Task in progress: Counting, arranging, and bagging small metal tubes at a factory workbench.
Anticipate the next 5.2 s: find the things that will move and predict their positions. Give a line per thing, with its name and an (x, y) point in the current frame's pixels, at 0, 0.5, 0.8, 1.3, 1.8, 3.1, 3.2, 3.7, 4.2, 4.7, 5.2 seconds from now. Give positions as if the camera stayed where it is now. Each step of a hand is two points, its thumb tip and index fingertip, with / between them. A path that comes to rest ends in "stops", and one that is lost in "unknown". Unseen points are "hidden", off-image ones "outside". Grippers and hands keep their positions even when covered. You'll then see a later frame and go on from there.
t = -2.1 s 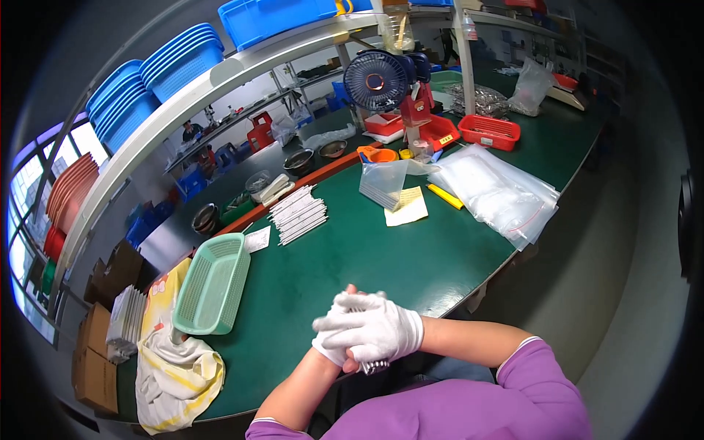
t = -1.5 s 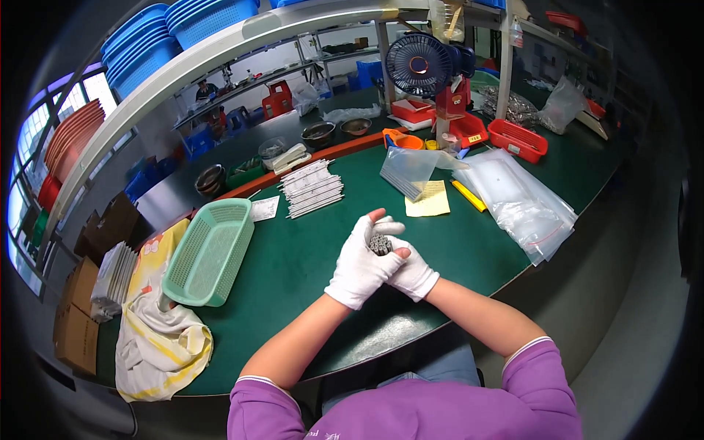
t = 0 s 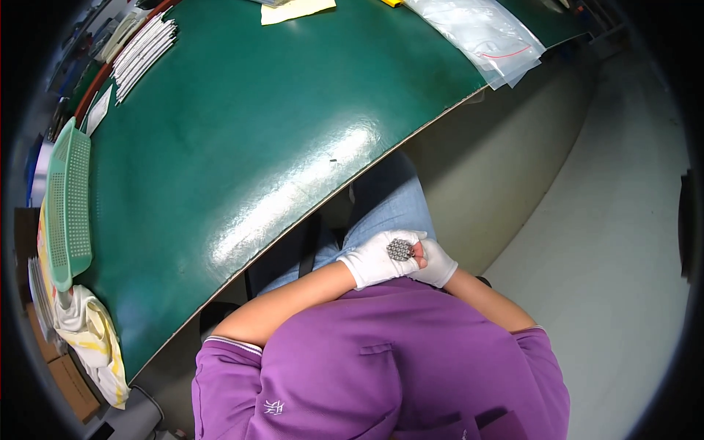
bundle of thin metal tubes: (399, 251) (399, 251) (400, 257) (350, 256) (228, 91) (268, 29) (259, 32) (242, 47) (256, 38) (263, 31) (260, 32)
clear zip bag with long metal tubes: outside outside outside outside outside outside outside outside outside outside (166, 3)
left hand: (424, 268)/(417, 263) (422, 269)/(417, 264) (421, 274)/(418, 267) (419, 301)/(397, 250) (237, 134)/(219, 46) (171, 75)/(203, 81) (199, 29)/(204, 29) outside unknown
right hand: (397, 263)/(390, 251) (394, 265)/(386, 251) (395, 269)/(386, 253) (337, 243)/(324, 213) (204, 123)/(209, 104) (234, 50)/(244, 44) (224, 59)/(233, 53) (213, 78)/(219, 71) (224, 67)/(231, 62) (230, 53)/(237, 48) (228, 59)/(233, 54)

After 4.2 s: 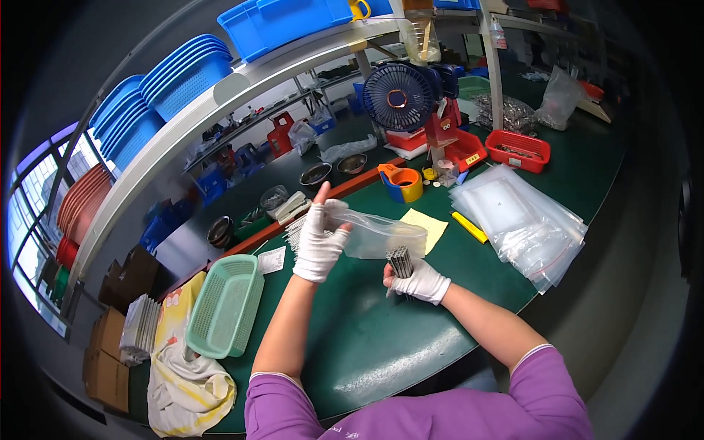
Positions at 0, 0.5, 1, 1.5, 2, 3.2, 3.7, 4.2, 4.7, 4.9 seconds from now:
bundle of thin metal tubes: (401, 266) (406, 261) (404, 262) (411, 263) (435, 292) (400, 282) (399, 264) hidden hidden hidden
clear zip bag with long metal tubes: (381, 236) (385, 238) (362, 250) (363, 267) (381, 271) (382, 274) (394, 266) (390, 261) (374, 233) (377, 236)
left hand: (347, 228)/(332, 187) (369, 237)/(371, 203) (323, 264)/(337, 249) (330, 297)/(341, 281) (343, 280)/(350, 274) (369, 301)/(373, 301) (384, 305)/(387, 302) (347, 246)/(348, 243) (316, 201)/(314, 198) (322, 204)/(320, 202)
right hand: (383, 283)/(386, 278) (386, 274)/(389, 268) (385, 277)/(387, 273) (391, 271)/(394, 269) (395, 301)/(401, 295) (397, 294)/(406, 280) (412, 286)/(412, 272) (379, 241)/(402, 240) (394, 185)/(393, 184) (397, 186)/(398, 185)

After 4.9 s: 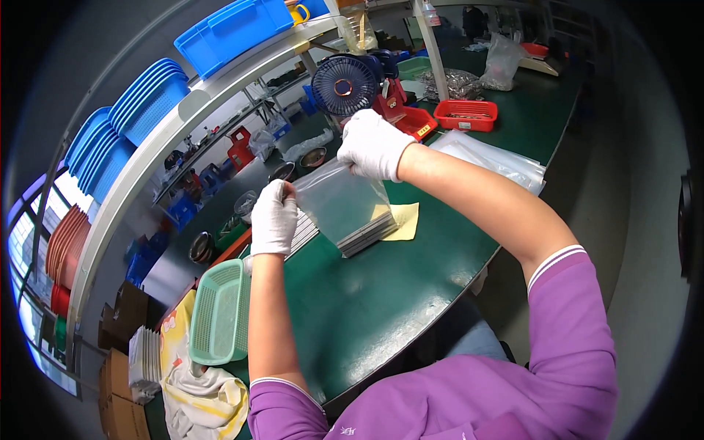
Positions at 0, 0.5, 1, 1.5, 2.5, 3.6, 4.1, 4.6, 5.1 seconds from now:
clear zip bag with long metal tubes: (347, 207) (347, 170) (353, 163) (369, 188) stops
batch of loose long metal tubes: hidden hidden hidden hidden (298, 247) (330, 293) stops
left hand: (292, 192)/(290, 190) (303, 156)/(301, 154) (354, 196)/(348, 194) (353, 204)/(340, 200) (313, 267)/(278, 253) (347, 315)/(313, 289) (316, 292)/(303, 274) (344, 310)/(309, 277) (356, 328)/(323, 285)
right hand: (357, 162)/(357, 161) (362, 125)/(362, 125) (366, 131)/(372, 108) (392, 178)/(402, 160) (296, 248)/(305, 240) (332, 306)/(321, 282) (319, 292)/(309, 270) (326, 297)/(315, 275) (365, 317)/(336, 293)

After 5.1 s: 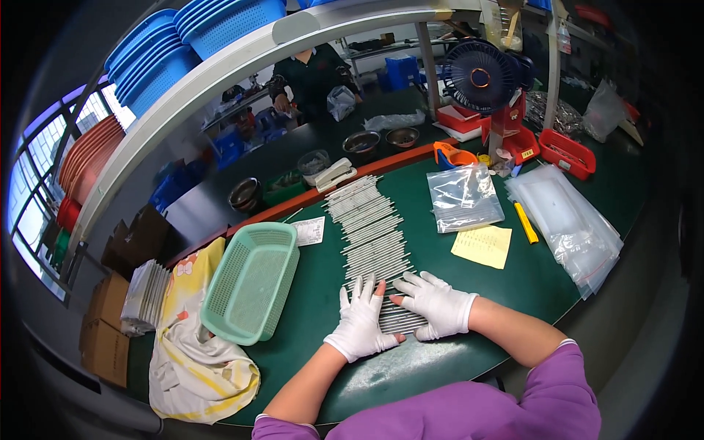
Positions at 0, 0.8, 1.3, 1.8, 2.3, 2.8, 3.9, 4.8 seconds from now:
batch of loose long metal tubes: (391, 299) (390, 290) (393, 291) (396, 287) (402, 288) (399, 275) stops
small zip bag of short metal pieces: hidden (262, 195) (262, 195) (262, 195) (262, 195) (262, 195) (262, 195) (254, 209)
left hand: (403, 339)/(383, 282) (400, 323)/(384, 278) (403, 322)/(386, 277) (406, 317)/(384, 274) (407, 308)/(383, 273) (418, 305)/(393, 270) (415, 310)/(397, 276) (389, 287)/(389, 268)
right hand: (418, 331)/(395, 296) (419, 312)/(395, 280) (413, 316)/(395, 281) (412, 302)/(401, 264) (334, 229)/(331, 214) (308, 219)/(309, 204) (312, 209)/(312, 202) (297, 181)/(306, 173)

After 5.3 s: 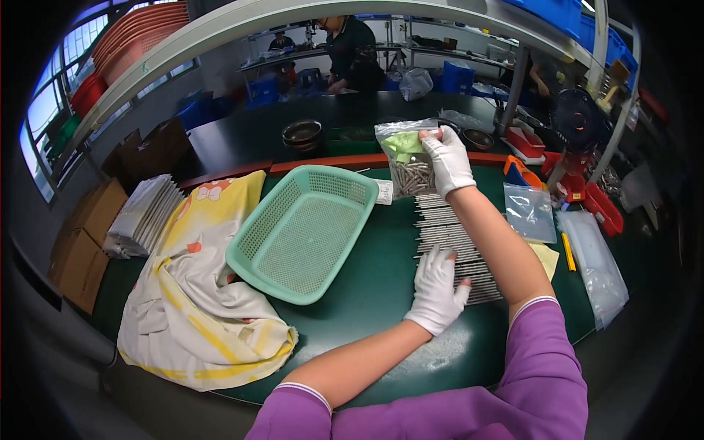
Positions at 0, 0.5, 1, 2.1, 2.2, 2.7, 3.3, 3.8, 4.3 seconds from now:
small zip bag of short metal pieces: (408, 158) (433, 313) (441, 302) (477, 331) (478, 334) (469, 338) (479, 332) (473, 327) (496, 323)
light green paper slip: (404, 144) (388, 254) (379, 257) hidden hidden hidden hidden hidden (396, 292)
left hand: (465, 279)/(453, 254) (394, 272)/(368, 245) (360, 260)/(364, 249) (383, 282)/(385, 300) (378, 280)/(384, 297) (387, 287)/(386, 296) (389, 287)/(390, 291) (378, 286)/(382, 292) (390, 298)/(388, 309)
right hand: (420, 130)/(425, 137) (401, 234)/(398, 231) (396, 240)/(400, 244) (409, 288)/(406, 278) (408, 299)/(405, 288) (401, 314)/(402, 297) (403, 295)/(405, 288) (391, 285)/(398, 278) (403, 259)/(406, 255)

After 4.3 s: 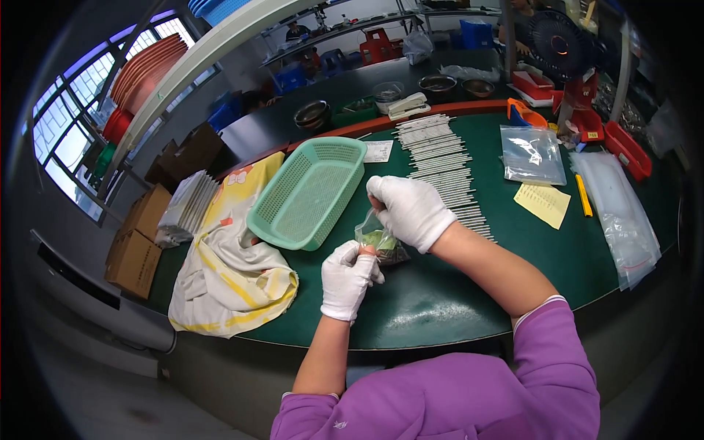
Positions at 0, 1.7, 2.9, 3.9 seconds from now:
light green paper slip: (378, 239) (376, 196) (380, 195) (382, 207)
left hand: (371, 244)/(373, 255) (368, 209)/(368, 203) (372, 241)/(375, 219) (362, 217)/(366, 211)
right hand: (380, 207)/(381, 203) (382, 183)/(384, 179) (388, 205)/(377, 187) (398, 219)/(397, 211)

